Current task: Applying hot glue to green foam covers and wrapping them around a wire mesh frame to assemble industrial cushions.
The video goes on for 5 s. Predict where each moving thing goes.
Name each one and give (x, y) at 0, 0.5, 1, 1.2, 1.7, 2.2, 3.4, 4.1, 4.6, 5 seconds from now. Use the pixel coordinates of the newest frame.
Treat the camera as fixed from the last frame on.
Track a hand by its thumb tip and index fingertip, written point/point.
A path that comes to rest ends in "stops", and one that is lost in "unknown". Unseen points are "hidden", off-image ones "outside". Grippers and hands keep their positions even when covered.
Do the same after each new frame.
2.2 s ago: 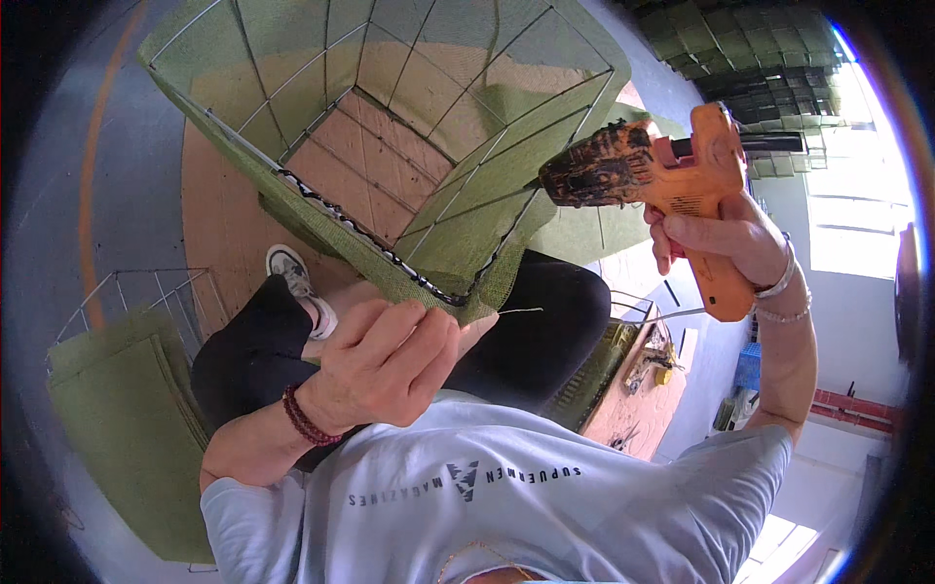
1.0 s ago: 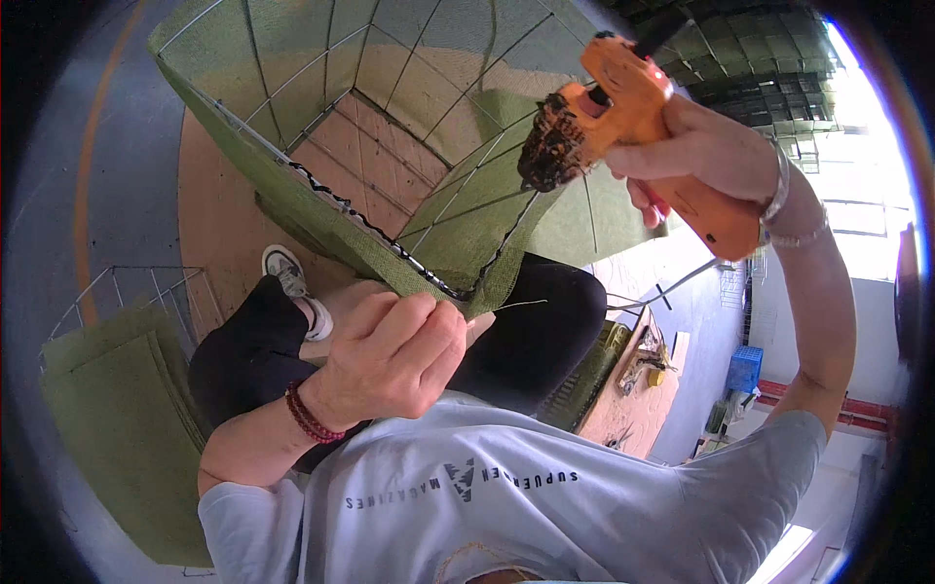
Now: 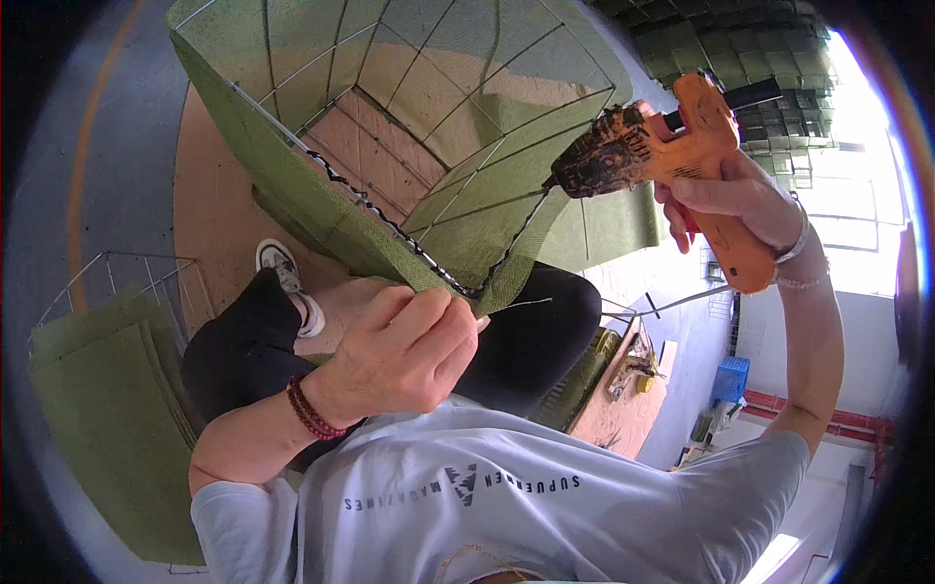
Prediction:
orange hot glue gun: (676, 158) (658, 153) (684, 178) (687, 198) (688, 216) (687, 223) (676, 252) (677, 253) (669, 265) (667, 265)
right hand: (673, 192)/(655, 174) (647, 195)/(641, 188) (676, 211)/(664, 204) (679, 233)/(664, 226) (681, 250)/(661, 237) (678, 259)/(660, 245) (671, 285)/(648, 273) (672, 289)/(649, 274) (666, 303)/(638, 287) (667, 301)/(640, 286)

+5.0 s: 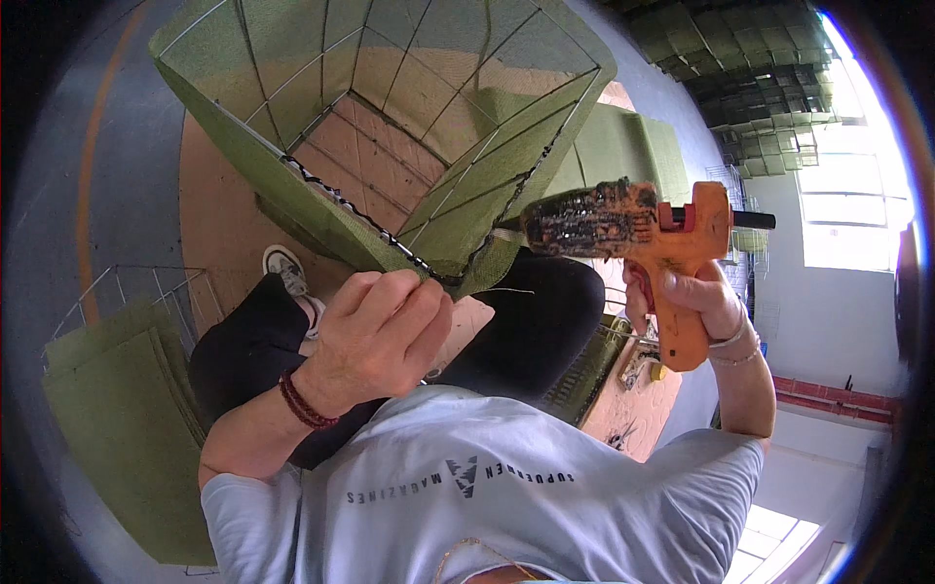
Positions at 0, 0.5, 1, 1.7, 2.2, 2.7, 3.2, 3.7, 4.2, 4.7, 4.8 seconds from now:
orange hot glue gun: (659, 241) (649, 261) (657, 260) (656, 257) (698, 243) (698, 333) (624, 399) (632, 398) (624, 387) stops
wire frame basket with green cover: (380, 146) (379, 148) (379, 146) (379, 145) (378, 133) (367, 94) stops
right hand: (660, 279)/(632, 266) (649, 309)/(619, 282) (652, 305)/(625, 279) (644, 305)/(624, 268) (706, 282)/(664, 245) (701, 335)/(691, 312) (635, 404)/(630, 401) (644, 395)/(638, 391) (636, 379)/(632, 384) (620, 484)/(617, 489) (566, 520)/(564, 527)

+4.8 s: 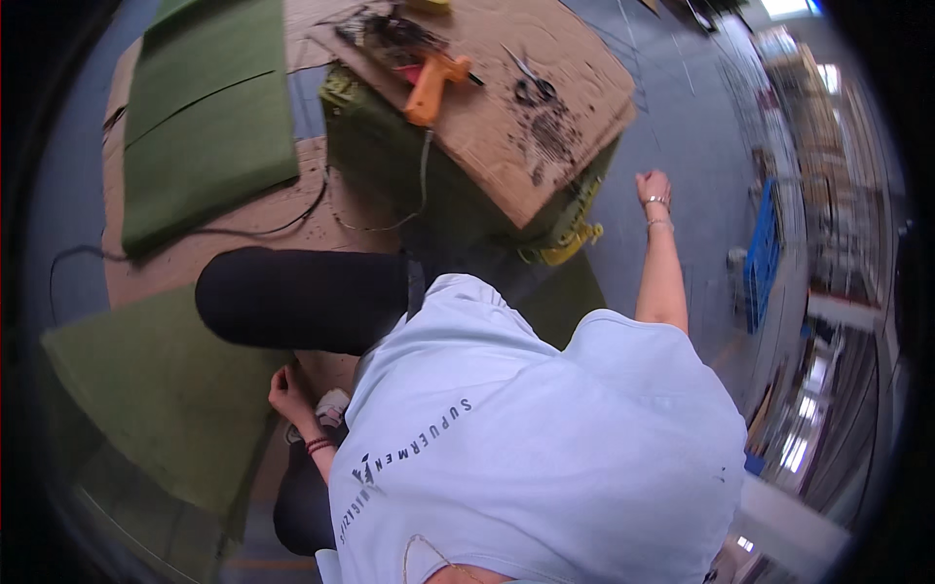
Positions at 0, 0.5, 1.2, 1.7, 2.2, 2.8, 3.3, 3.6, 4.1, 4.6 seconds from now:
left hand: (281, 363)/(281, 365) (277, 373)/(279, 374) (287, 370)/(287, 371) (230, 368)/(194, 361) (222, 509)/(119, 491) (300, 523)/(240, 519) (263, 479)/(247, 479) (260, 481)/(242, 482) (246, 489)/(234, 495) (242, 507)/(230, 508)
right hand: (631, 172)/(641, 174) (603, 234)/(588, 242) (611, 217)/(612, 229) (247, 109)/(234, 98) (219, 488)/(191, 452) (301, 485)/(258, 492) (247, 450)/(234, 469) (243, 454)/(230, 472) (235, 468)/(220, 488) (222, 485)/(217, 488)

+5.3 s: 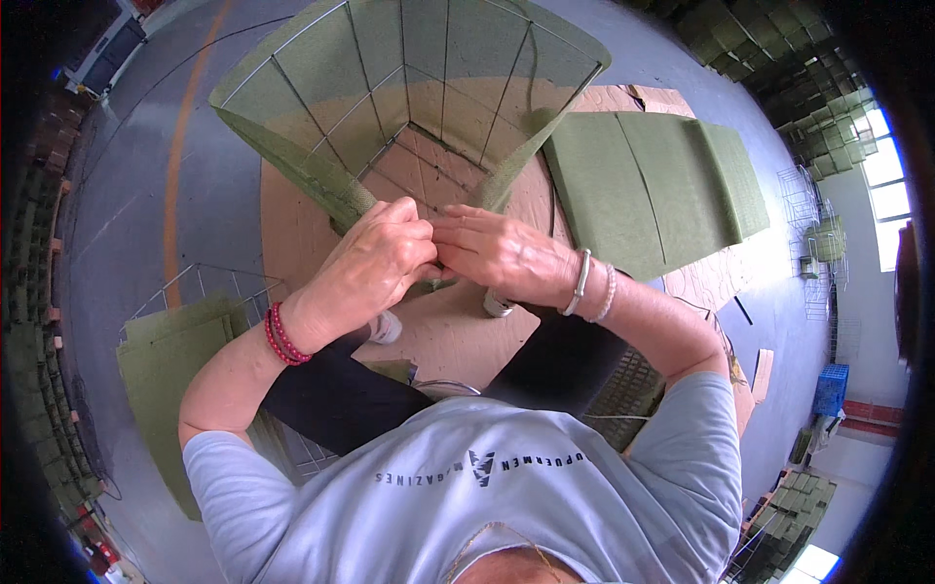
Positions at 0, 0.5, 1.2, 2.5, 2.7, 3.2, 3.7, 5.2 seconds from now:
left hand: (432, 276)/(425, 267) (437, 272)/(426, 269) (438, 277)/(434, 268) (448, 272)/(436, 266) (460, 276)/(450, 271) (448, 272)/(440, 261) (446, 269)/(435, 264) (441, 255)/(438, 244)
right hand: (457, 282)/(438, 252) (480, 280)/(459, 247) (492, 237)/(469, 193) (506, 227)/(487, 194) (512, 231)/(498, 214) (495, 253)/(473, 228) (490, 244)/(468, 221) (461, 273)/(458, 254)

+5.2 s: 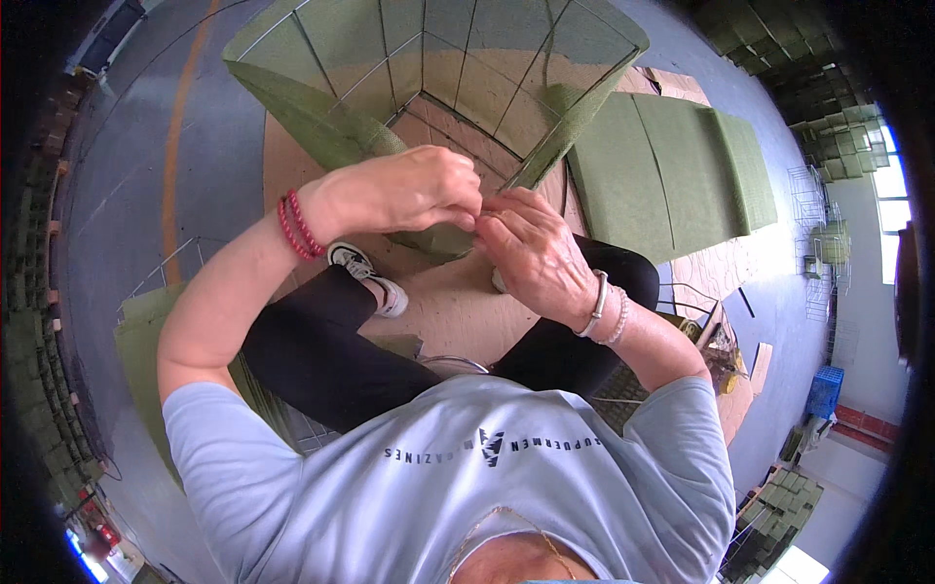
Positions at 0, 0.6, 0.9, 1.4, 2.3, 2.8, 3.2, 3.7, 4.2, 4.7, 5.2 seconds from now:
wire frame basket with green cover: (435, 109) (426, 127) (441, 116) (456, 105) (457, 99) (448, 93) (452, 90) (444, 93) stops
left hand: (467, 229)/(464, 217) (437, 230)/(458, 209) (524, 207)/(519, 199) (483, 176)/(494, 153) (452, 113)/(459, 100) (468, 178)/(469, 162) (458, 141)/(465, 125) (464, 174)/(477, 162) (428, 167)/(446, 145) (431, 155)/(433, 150) (418, 149)/(427, 134)
right hand: (488, 250)/(487, 229) (469, 238)/(478, 225) (538, 227)/(542, 216) (513, 218)/(526, 195) (500, 207)/(509, 200) (506, 203)/(525, 211) (495, 203)/(488, 182) (487, 196)/(490, 188) (493, 202)/(494, 193) (451, 178)/(457, 170) (466, 178)/(463, 167)

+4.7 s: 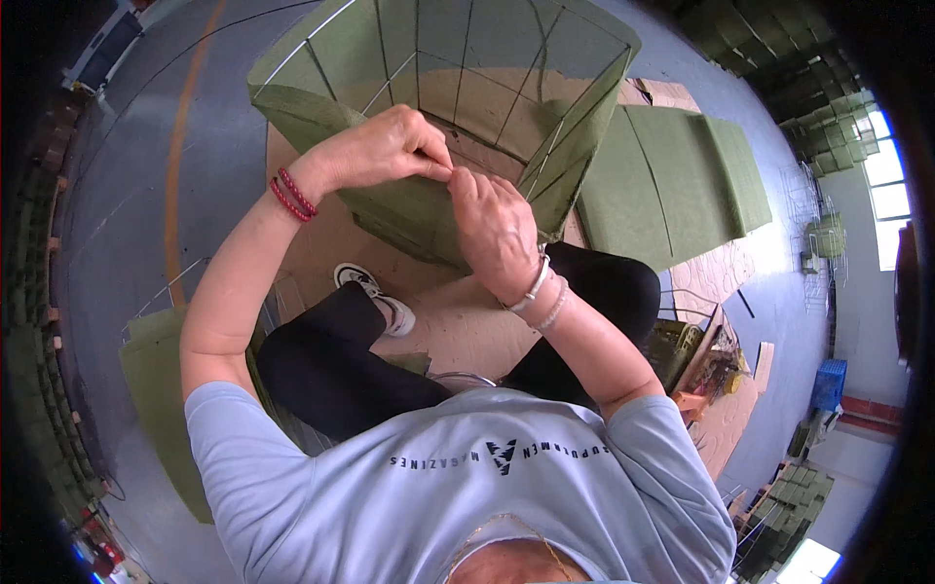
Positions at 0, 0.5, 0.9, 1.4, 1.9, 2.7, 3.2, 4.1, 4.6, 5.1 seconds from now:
wire frame basket with green cover: (443, 114) (447, 116) (443, 119) (446, 117) (440, 119) (438, 127) (452, 121) (469, 121) (455, 119) (444, 124)
left hand: (442, 177)/(443, 171) (429, 171)/(439, 156) (436, 158)/(431, 158) (422, 175)/(426, 160) (369, 111)/(380, 92) (398, 165)/(402, 155) (460, 189)/(464, 177) (482, 217)/(488, 192) (433, 194)/(403, 200) (419, 214)/(403, 178)
right hand: (462, 198)/(467, 191) (476, 198)/(473, 187) (459, 193)/(459, 185) (443, 184)/(446, 180) (442, 170)/(445, 152) (494, 156)/(487, 150) (483, 199)/(484, 199) (522, 245)/(533, 215) (457, 265)/(473, 236) (521, 198)/(519, 167)

